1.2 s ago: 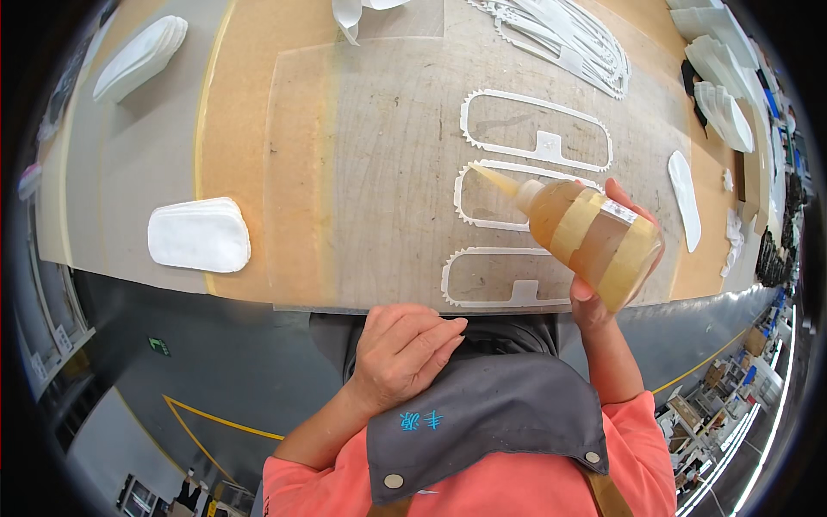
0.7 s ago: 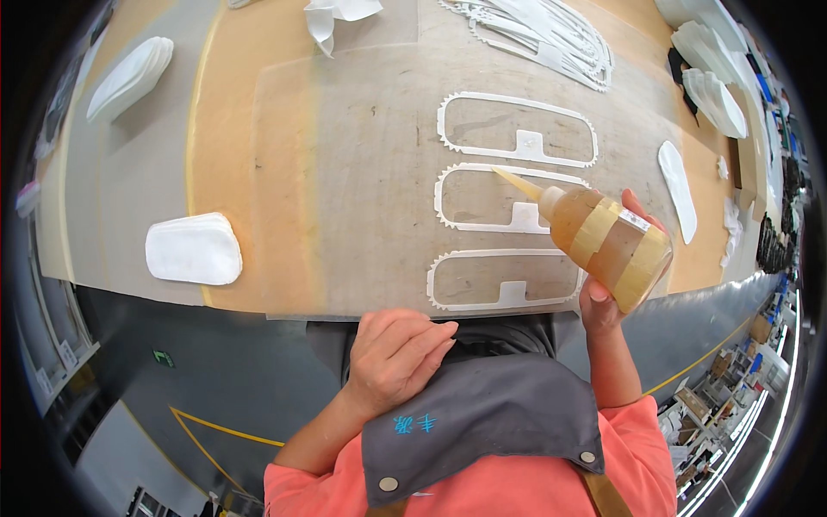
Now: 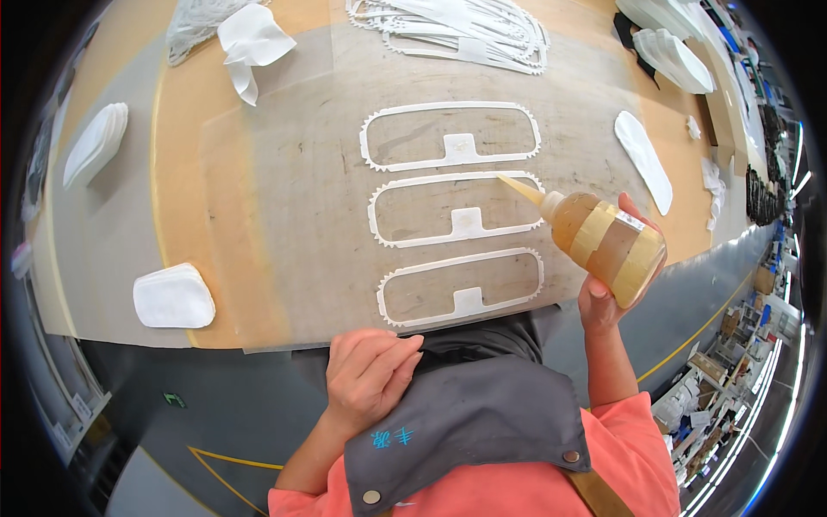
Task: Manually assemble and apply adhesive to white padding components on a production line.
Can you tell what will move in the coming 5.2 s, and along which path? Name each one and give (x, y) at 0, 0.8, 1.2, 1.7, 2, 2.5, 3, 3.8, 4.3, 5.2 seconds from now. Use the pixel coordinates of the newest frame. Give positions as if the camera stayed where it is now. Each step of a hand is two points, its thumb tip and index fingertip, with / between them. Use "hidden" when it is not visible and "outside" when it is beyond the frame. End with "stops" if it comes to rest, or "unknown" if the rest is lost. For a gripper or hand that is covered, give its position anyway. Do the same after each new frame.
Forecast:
amber glue squeeze bottle: (600, 242) (629, 245) (630, 262) (623, 276) (612, 275) (584, 273) (616, 190) (546, 182) (516, 175) (490, 157)
left hand: (410, 351)/(415, 341) (422, 350)/(426, 338) (424, 355)/(430, 343) (428, 361)/(434, 349) (428, 360)/(434, 349) (424, 361)/(429, 349) (413, 355)/(417, 342) (408, 344)/(409, 332) (403, 346)/(404, 334) (398, 342)/(396, 329)
right hand: (590, 293)/(648, 216) (636, 282)/(664, 223) (636, 302)/(663, 240) (635, 314)/(654, 255) (626, 313)/(642, 253) (599, 317)/(616, 243) (660, 220)/(622, 162) (572, 218)/(580, 141) (536, 217)/(558, 130) (479, 224)/(551, 107)

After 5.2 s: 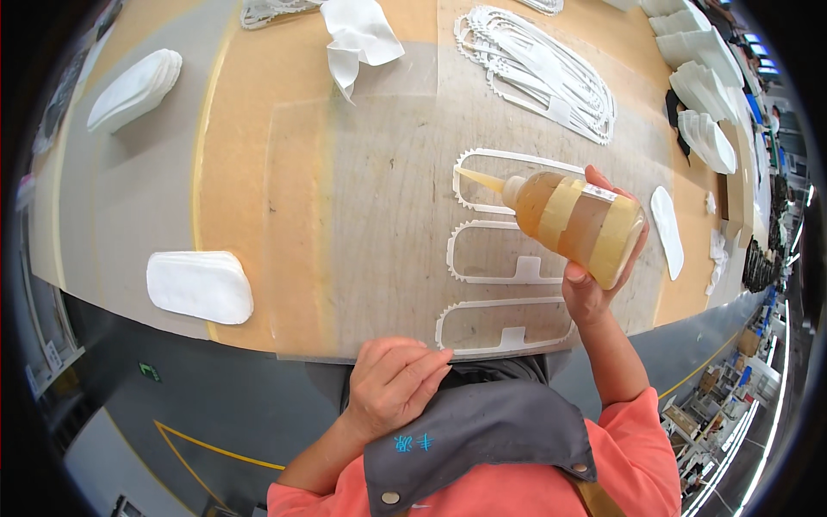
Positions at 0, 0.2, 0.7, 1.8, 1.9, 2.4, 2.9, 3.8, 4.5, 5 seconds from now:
amber glue squeeze bottle: (572, 221) (574, 214) (593, 214) (648, 239) (652, 240) (658, 250) (654, 272) (632, 270) (627, 243) (653, 302)
left hand: (440, 366)/(445, 355) (441, 368)/(445, 355) (441, 366)/(446, 355) (446, 363)/(454, 352) (445, 363)/(453, 353) (452, 364)/(461, 353) (454, 370)/(464, 360) (454, 372)/(464, 361) (453, 378)/(460, 369) (653, 375)/(674, 361)
right hand: (558, 278)/(624, 188) (551, 272)/(624, 183) (576, 264)/(644, 188) (644, 272)/(684, 228) (648, 272)/(686, 229) (661, 279)/(690, 243) (660, 301)/(680, 264) (644, 303)/(655, 257) (666, 267)/(627, 224) (662, 342)/(667, 280)

